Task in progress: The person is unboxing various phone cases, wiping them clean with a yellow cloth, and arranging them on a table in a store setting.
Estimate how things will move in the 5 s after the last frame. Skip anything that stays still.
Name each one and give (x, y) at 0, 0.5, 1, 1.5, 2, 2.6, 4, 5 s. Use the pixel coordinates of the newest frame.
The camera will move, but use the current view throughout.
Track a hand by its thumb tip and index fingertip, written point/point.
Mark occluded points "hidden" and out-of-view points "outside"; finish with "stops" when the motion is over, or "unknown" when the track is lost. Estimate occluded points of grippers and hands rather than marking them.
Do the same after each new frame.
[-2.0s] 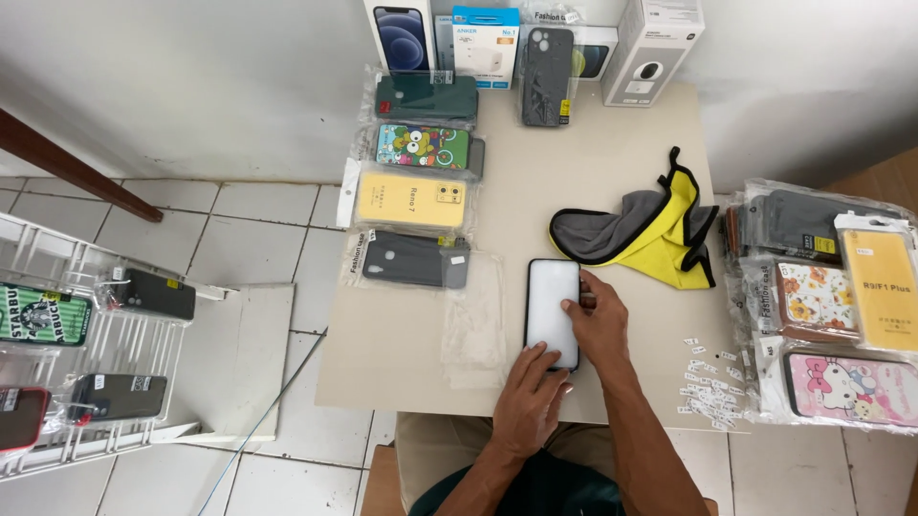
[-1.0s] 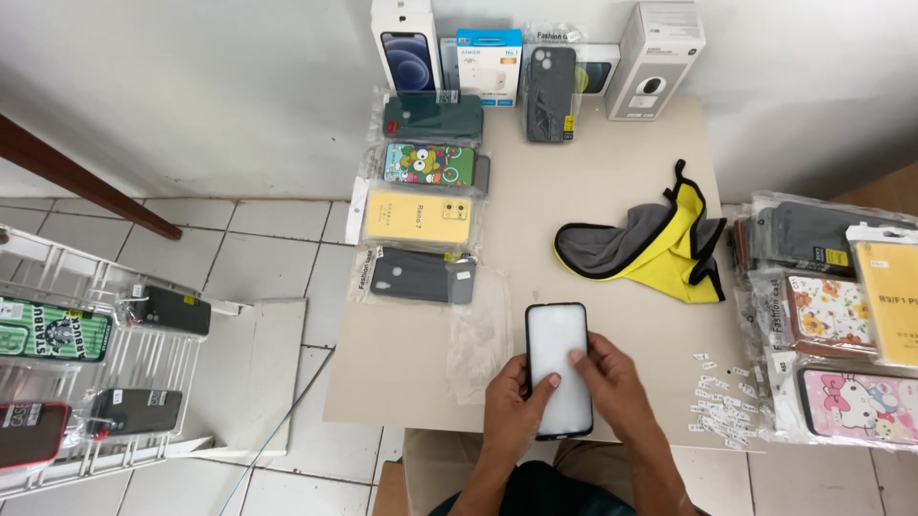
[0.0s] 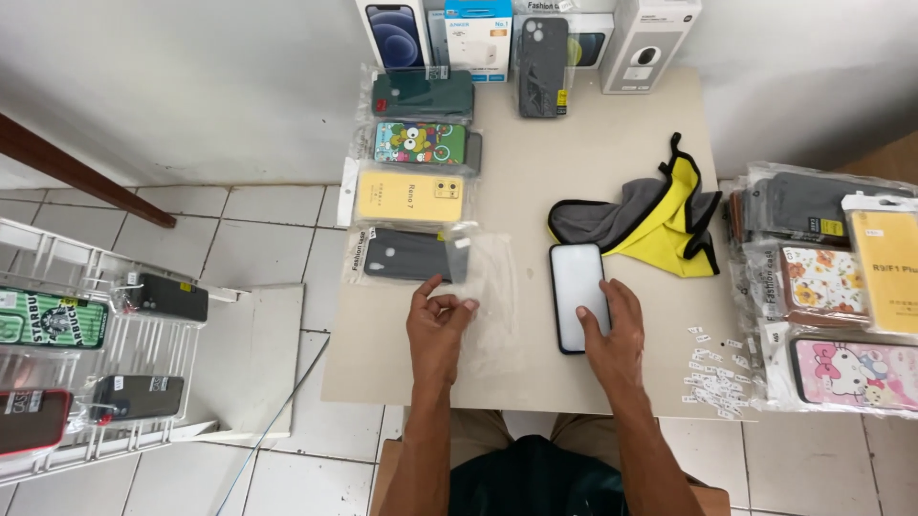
blue Captain America phone case: (579, 297) (591, 300) (591, 300) (591, 300) (591, 300) (591, 300) (572, 379) (518, 305)
clear plastic sleeve: (485, 298) (522, 281) (524, 289) (516, 282) (516, 271) (526, 274) (515, 272) (513, 275)
left hand: (472, 305)/(438, 279) (502, 283)/(473, 264) (488, 278)/(504, 263) (482, 269)/(503, 245) (489, 274)/(504, 250) (512, 260)/(546, 244) (498, 250)/(530, 236) (494, 245)/(526, 237)
right hand: (585, 310)/(604, 286) (544, 352)/(543, 345) (565, 348)/(540, 351) (567, 350)/(555, 348) (564, 351)/(548, 323) (530, 357)/(526, 328) (581, 421)/(614, 345) (514, 367)/(535, 314)

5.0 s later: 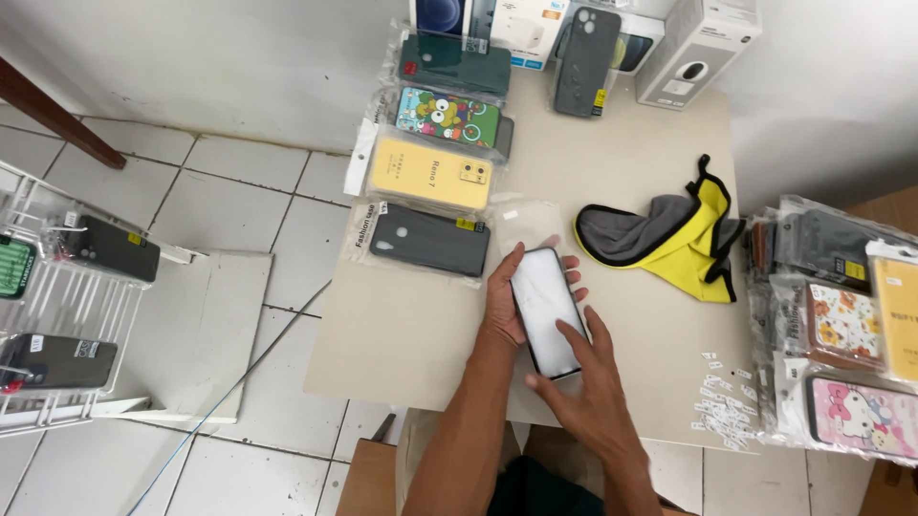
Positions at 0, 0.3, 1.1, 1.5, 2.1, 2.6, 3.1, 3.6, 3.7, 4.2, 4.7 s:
blue Captain America phone case: (548, 312) (547, 305) (538, 250) (556, 251) (573, 254) (574, 257) (570, 251) (566, 257) (567, 258) (562, 255) (558, 259)
clear plastic sleeve: (539, 280) (540, 272) (539, 261) (553, 258) (568, 258) (568, 255) (564, 250) (561, 254) stops
left hand: (523, 244)/(557, 241) (522, 239)/(561, 240) (512, 231)/(566, 245) (545, 253)/(575, 252) (550, 239)/(576, 247) (546, 320)/(541, 259) (552, 301)/(562, 279) (550, 308)/(549, 301) (554, 313)/(547, 293) (539, 306)/(542, 302) (549, 313)/(545, 289)
right hand: (531, 379)/(559, 325) (545, 379)/(552, 339) (600, 278)/(602, 253) (615, 274)/(620, 250) (591, 298)/(591, 284) (598, 294)/(595, 284) (587, 302)/(587, 290) (576, 311)/(581, 297) (580, 308)/(579, 304) (573, 316)/(579, 291) (584, 306)/(579, 307)

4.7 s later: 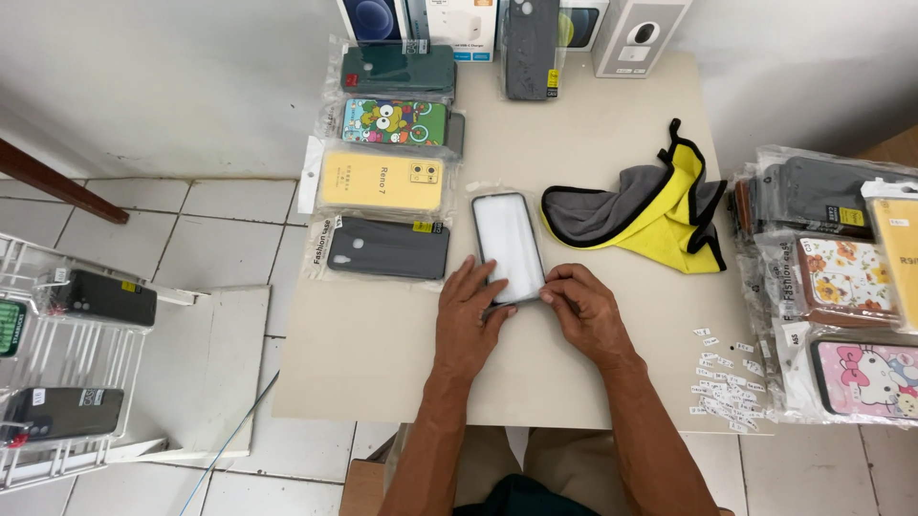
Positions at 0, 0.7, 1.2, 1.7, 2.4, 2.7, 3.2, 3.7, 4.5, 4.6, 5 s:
left hand: (514, 306)/(506, 281) (515, 305)/(516, 284) (513, 308)/(504, 288) (504, 294)/(502, 293) (504, 290)/(499, 291) (502, 290)/(499, 290) (496, 287)/(497, 286) (519, 308)/(517, 289) (548, 323)/(511, 278) stops
right hand: (544, 294)/(540, 295) (538, 294)/(535, 299) (535, 297)/(529, 298) (543, 289)/(542, 296) (567, 268)/(567, 269) (527, 295)/(520, 294) (523, 296)/(530, 280) (517, 308)/(522, 278) (519, 313)/(534, 271) stops

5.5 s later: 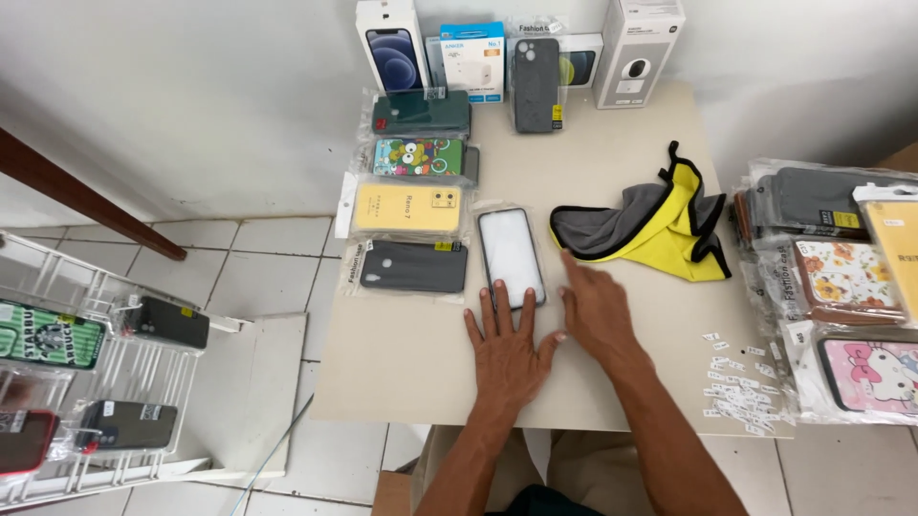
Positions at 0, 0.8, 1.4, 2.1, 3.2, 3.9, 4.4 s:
blue Captain America phone case: (511, 258) (504, 253) (508, 256) (519, 253) (553, 298) (545, 290) (543, 290)
clear plastic sleeve: (511, 255) (502, 249) (507, 253) (518, 250) (552, 295) (544, 287) (542, 287)
yellow and gray cloth: (651, 224) (589, 244) (624, 228) (684, 254) (687, 256) (672, 253) (625, 248)
left hand: (566, 332)/(530, 294) (568, 336)/(534, 294) (569, 336)/(536, 289) (553, 297)/(532, 284) (528, 334)/(500, 296) (581, 393)/(558, 343) (579, 390)/(557, 342)
right hand: (562, 290)/(562, 253) (508, 280)/(495, 273) (552, 219)/(546, 214) (602, 238)/(607, 236) (607, 241)/(608, 232) (591, 254)/(584, 240) (547, 268)/(531, 261)

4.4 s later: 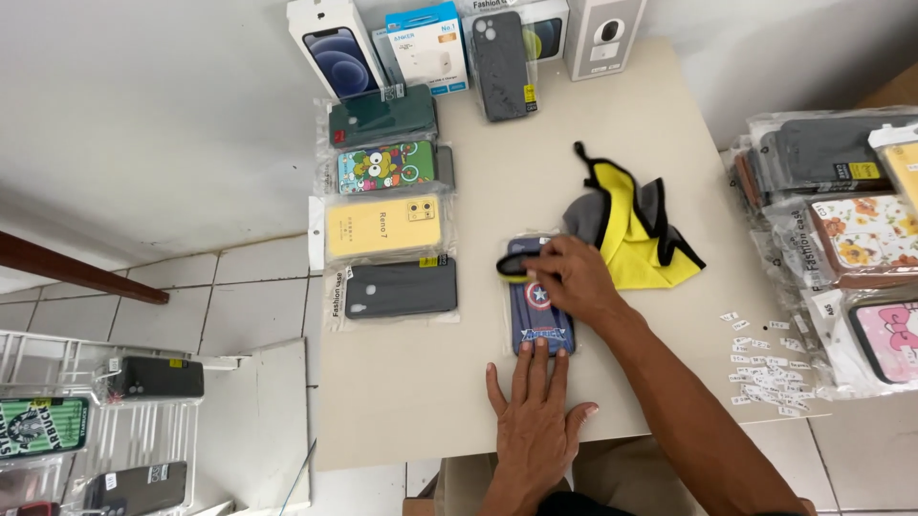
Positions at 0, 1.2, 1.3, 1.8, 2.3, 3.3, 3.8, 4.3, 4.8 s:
blue Captain America phone case: (539, 295) (533, 286) (535, 271) (527, 244) (564, 122) (529, 144) (519, 147) stops
clear plastic sleeve: (538, 292) (533, 282) (535, 268) (527, 241) (565, 118) (530, 141) (518, 144) stops
yellow and gray cloth: (621, 232) (635, 205) stops
left hand: (593, 400)/(562, 351) (531, 324)/(509, 288) (531, 312)/(505, 276) (535, 305)/(490, 245) (526, 201)/(506, 198) (500, 174)/(498, 174) (501, 176)/(495, 171) (510, 173)/(497, 171) (503, 167)/(498, 167)
right hand: (540, 267)/(522, 262) (549, 314)/(561, 290) (552, 302)/(563, 277) (552, 271)/(554, 248) (568, 172)/(584, 146) (541, 180)/(532, 173) (544, 172)/(531, 160) (540, 177)/(533, 162) (534, 179)/(531, 154)

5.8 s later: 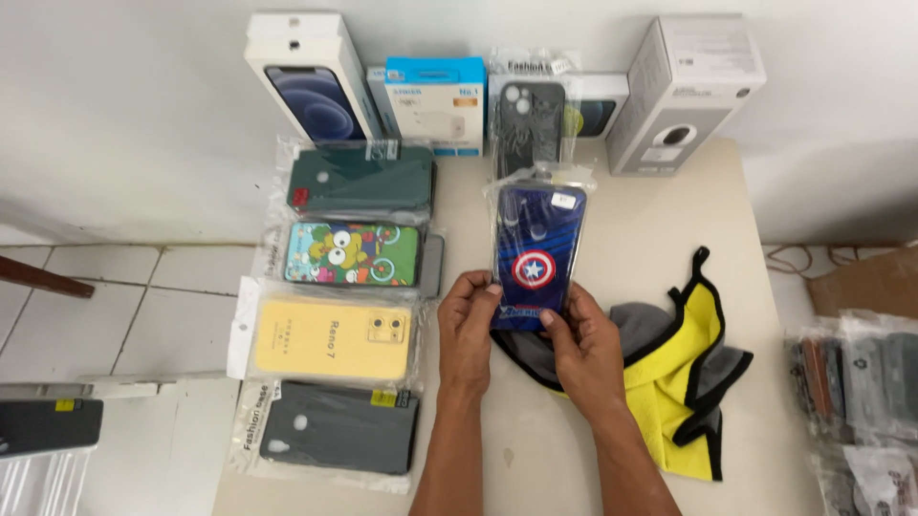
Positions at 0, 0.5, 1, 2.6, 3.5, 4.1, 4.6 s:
blue Captain America phone case: (535, 259) (538, 260) (539, 257) (552, 243) (548, 254) (554, 259) (554, 260)
clear plastic sleeve: (536, 252) (538, 251) (540, 248) (552, 233) (548, 245) (555, 249) (555, 250)
left hand: (495, 284)/(503, 284) (498, 287)/(505, 284) (506, 290)/(506, 281) (532, 284)/(522, 271) (523, 289)/(519, 283) (514, 289)/(517, 286) (513, 288)/(517, 280)

